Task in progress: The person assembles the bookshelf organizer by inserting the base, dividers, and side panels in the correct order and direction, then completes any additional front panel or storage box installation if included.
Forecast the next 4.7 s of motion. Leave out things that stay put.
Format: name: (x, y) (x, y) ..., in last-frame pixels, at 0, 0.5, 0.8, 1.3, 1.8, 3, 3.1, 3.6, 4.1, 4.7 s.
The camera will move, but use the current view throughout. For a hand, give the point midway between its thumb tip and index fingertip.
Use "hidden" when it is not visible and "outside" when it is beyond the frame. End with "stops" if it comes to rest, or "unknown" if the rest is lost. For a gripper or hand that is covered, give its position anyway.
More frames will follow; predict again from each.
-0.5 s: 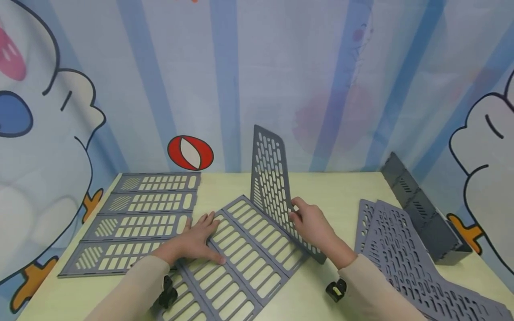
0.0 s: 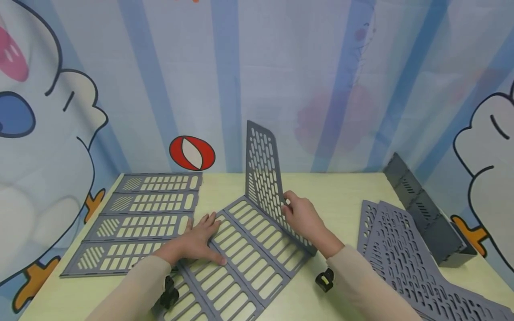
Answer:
right hand: (279, 200) (276, 198) (279, 198) (334, 218) (393, 256) (419, 281) (419, 281) (418, 278) (418, 273) (422, 264)

